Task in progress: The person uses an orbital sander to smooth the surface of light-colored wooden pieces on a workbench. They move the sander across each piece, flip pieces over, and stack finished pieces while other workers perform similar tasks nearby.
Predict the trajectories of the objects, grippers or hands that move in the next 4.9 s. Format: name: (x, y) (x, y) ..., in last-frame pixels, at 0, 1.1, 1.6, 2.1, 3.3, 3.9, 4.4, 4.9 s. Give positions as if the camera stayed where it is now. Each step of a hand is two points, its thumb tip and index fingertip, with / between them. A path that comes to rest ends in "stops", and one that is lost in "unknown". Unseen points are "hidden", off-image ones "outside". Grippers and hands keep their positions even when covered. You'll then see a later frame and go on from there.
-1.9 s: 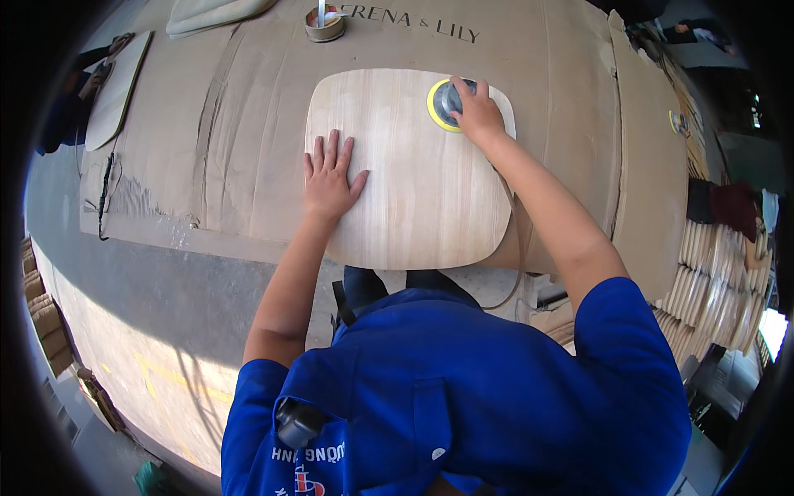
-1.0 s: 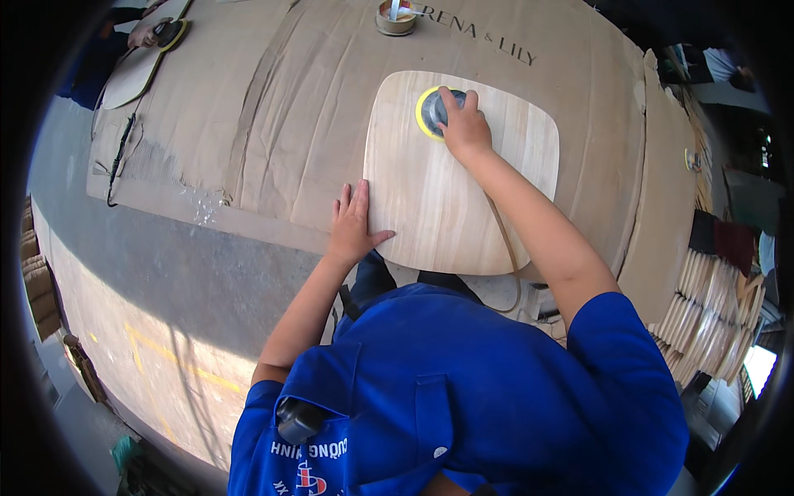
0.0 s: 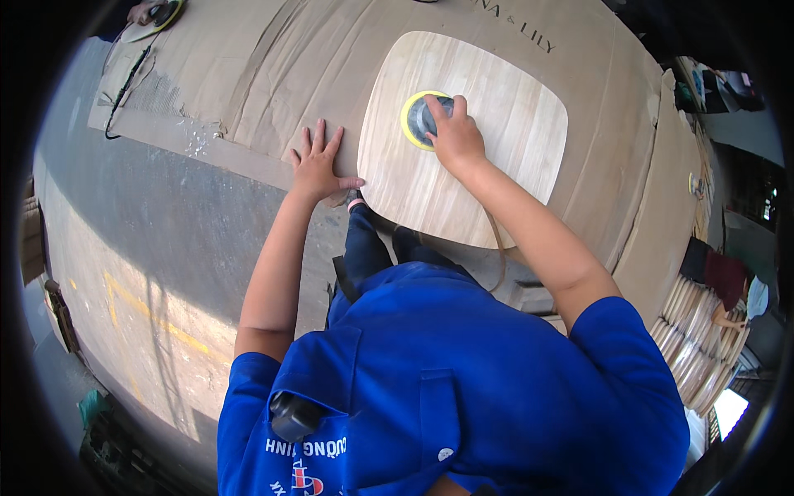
orbital sander with yellow pad: (427, 120) (385, 177) (381, 174) (376, 103) (476, 58) (470, 55) (544, 99) (418, 63)
right hand: (432, 135)/(428, 101) (401, 186)/(373, 165) (397, 187)/(371, 162) (389, 107)/(368, 82) (476, 64)/(485, 36) (471, 63)/(475, 32) (543, 103)/(559, 81) (431, 67)/(413, 42)

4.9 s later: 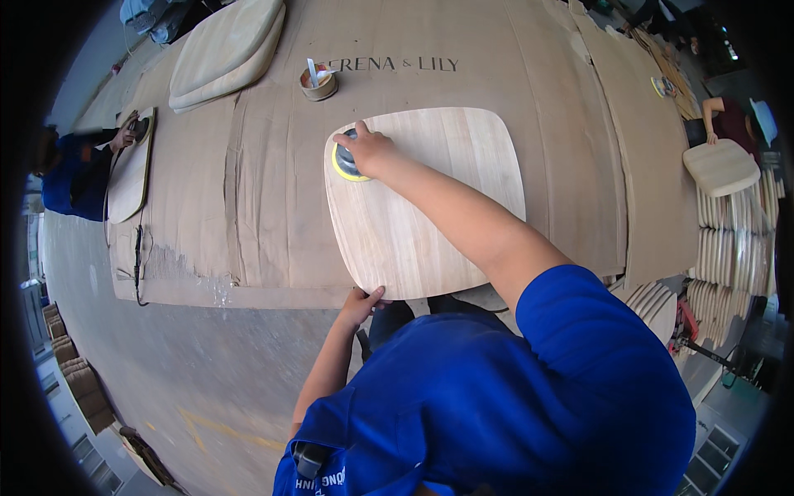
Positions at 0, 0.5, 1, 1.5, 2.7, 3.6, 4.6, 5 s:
orbital sander with yellow pad: (352, 156) (466, 118) (500, 202) (514, 201) (500, 261) (435, 245) (517, 190) (570, 182)
left hand: (383, 285)/(384, 294) (380, 287)/(378, 295) (376, 284)/(375, 290) (371, 280)/(372, 284) (355, 250)/(348, 259) (353, 250)/(350, 257) (361, 264)/(352, 269) (391, 260)/(390, 259)
right hand: (364, 154)/(338, 140) (470, 124)/(461, 94) (508, 216)/(495, 187) (514, 205)/(506, 177) (506, 264)/(501, 234) (442, 240)/(426, 214) (522, 192)/(516, 157) (567, 182)/(575, 155)

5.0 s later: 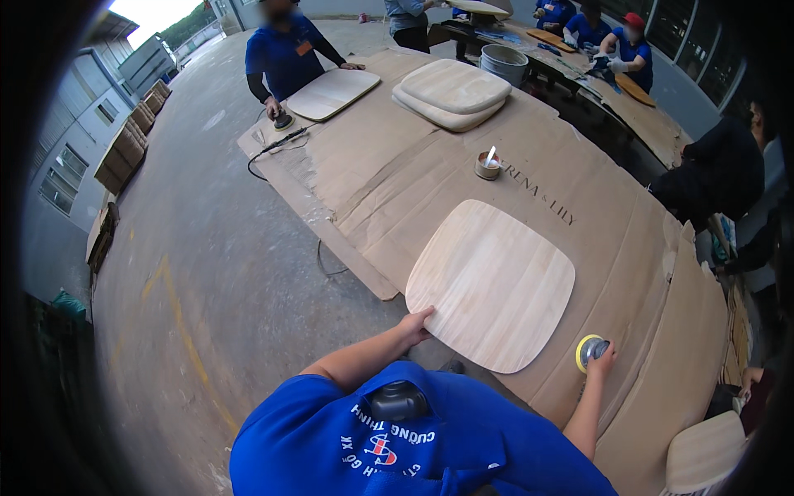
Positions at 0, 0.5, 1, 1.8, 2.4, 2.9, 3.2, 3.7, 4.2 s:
orbital sander with yellow pad: (593, 353) (593, 339) (593, 339) (593, 339) (600, 346) (591, 333) (592, 362) (591, 373) (591, 373)
light wooden seat panel: (491, 285) (481, 276) (377, 186) (388, 151) stops
left hand: (433, 307)/(431, 311) (418, 283)/(418, 286) (314, 205)/(319, 211) (438, 260)/(441, 255) (500, 344)/(503, 336) (629, 385)/(611, 384) unknown
right hand: (591, 357)/(611, 339) (534, 329)/(527, 327) (405, 214)/(409, 217) (477, 369)/(488, 366) (567, 370)/(589, 369) (563, 347)/(568, 346) (569, 385)/(573, 383) (577, 418)/(580, 422) (587, 414)/(585, 415)

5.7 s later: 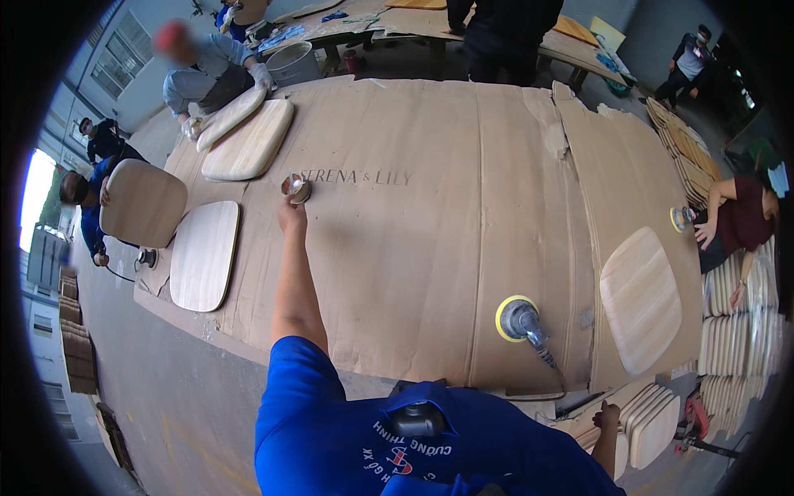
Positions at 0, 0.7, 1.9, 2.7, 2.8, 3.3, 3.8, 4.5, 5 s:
small white glue bottle: hidden (554, 415) (657, 421) (691, 354) (689, 351) (688, 357) (684, 373) (683, 364) (684, 357)
large brown cardboard sheet: (633, 223) (633, 223) (633, 223) (633, 223) (633, 223) (633, 223) (633, 223) (638, 260) (650, 281)
left hand: (303, 205)/(296, 198) (298, 155)/(294, 156) (576, 281)/(562, 281) (545, 268)/(533, 283) (539, 270)/(530, 283) (542, 264)/(535, 273) (679, 341)/(679, 337) (691, 337)/(693, 337) (697, 334)/(699, 335)
right hand: (602, 399)/(600, 407) (545, 419)/(549, 421) (654, 421)/(653, 416) (689, 350)/(687, 350) (690, 349)/(687, 348) (688, 354)/(685, 351) (684, 371)/(681, 369) (682, 365)/(682, 365) (682, 359)/(684, 359)

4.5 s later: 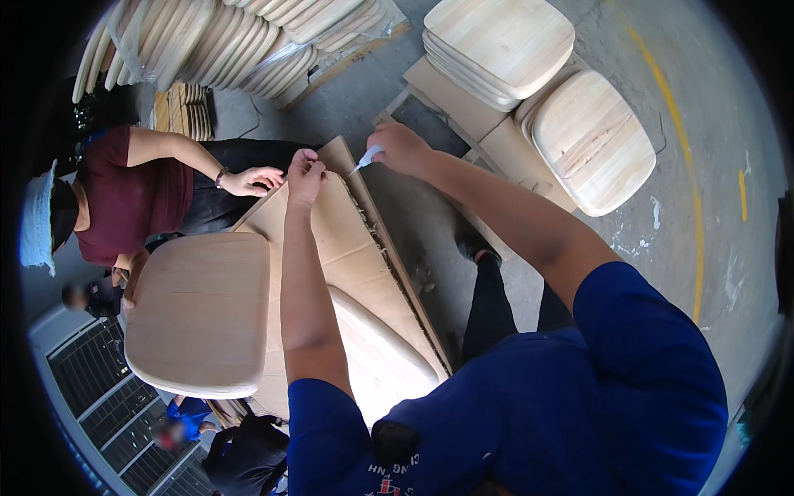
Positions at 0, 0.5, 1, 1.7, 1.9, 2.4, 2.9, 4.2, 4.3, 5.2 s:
small white glue bottle: (371, 156) (359, 171) (405, 157) (448, 178) (450, 177) (437, 165) (374, 156) (357, 167) (365, 170) (396, 145)
large brown cardboard sheet: (310, 279) (318, 276) (313, 283) (304, 287) (304, 287) (306, 291) (308, 279) (302, 281) (302, 282) (312, 296)
left hand: (322, 162)/(318, 156) (308, 173)/(304, 165) (338, 164)/(333, 152) (425, 179)/(418, 188) (427, 176)/(423, 192) (367, 179)/(358, 178) (336, 183)/(332, 180) (339, 183)/(336, 181) (342, 183)/(338, 182) (366, 176)/(356, 177)
right hand: (374, 160)/(373, 152) (366, 172)/(362, 166) (409, 161)/(408, 154) (452, 187)/(445, 176) (454, 182)/(449, 171) (439, 172)/(437, 163) (378, 159)/(377, 152) (361, 161)/(357, 159) (372, 166)/(367, 162) (404, 148)/(403, 142)

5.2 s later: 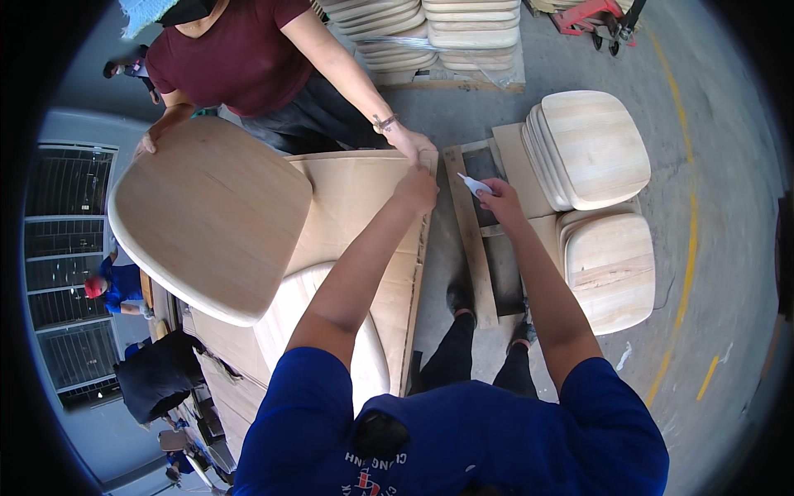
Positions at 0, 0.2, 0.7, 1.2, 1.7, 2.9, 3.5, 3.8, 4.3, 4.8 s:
small white glue bottle: (476, 187) (487, 198) (510, 258) (530, 298) (460, 273) (235, 211) hidden hidden hidden hidden
large brown cardboard sheet: (310, 260) (285, 274) stops
left hand: (434, 195)/(424, 190) (434, 194)/(430, 176) (444, 205)/(439, 194) (448, 232)/(443, 236) (409, 389)/(407, 386) (353, 429)/(351, 429) (370, 415)/(364, 415) (364, 430)/(358, 431) (333, 464)/(328, 462) (332, 475)/(328, 473)
right hand: (478, 193)/(477, 187) (488, 201)/(487, 195) (519, 259)/(517, 252) (537, 288)/(533, 280) (464, 272)/(457, 261) (300, 259)/(308, 240) (370, 408)/(363, 398) (366, 420)/(364, 416) (337, 454)/(335, 455) (338, 462)/(330, 457)

